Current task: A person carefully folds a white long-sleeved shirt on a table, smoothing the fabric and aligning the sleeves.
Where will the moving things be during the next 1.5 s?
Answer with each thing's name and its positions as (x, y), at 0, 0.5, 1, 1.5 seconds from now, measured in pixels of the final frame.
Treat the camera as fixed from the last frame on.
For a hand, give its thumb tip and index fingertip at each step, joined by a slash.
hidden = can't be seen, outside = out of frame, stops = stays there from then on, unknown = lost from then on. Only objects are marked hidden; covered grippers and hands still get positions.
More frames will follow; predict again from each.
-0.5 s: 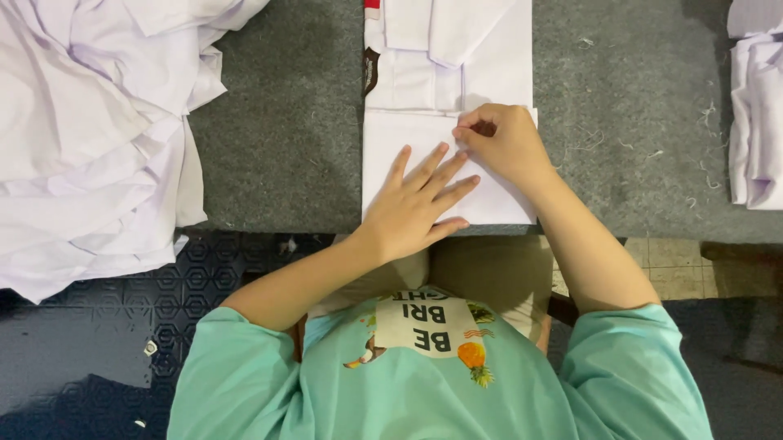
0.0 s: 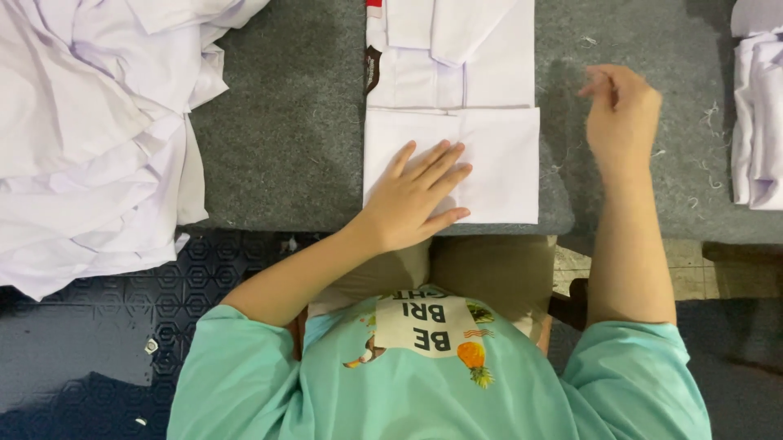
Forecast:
left hand: (465, 215)/(469, 165) (414, 238)/(427, 164) (364, 210)/(398, 192) (379, 213)/(412, 181)
right hand: (607, 77)/(587, 72) (534, 163)/(534, 129) (529, 208)/(507, 192) (513, 216)/(502, 196)

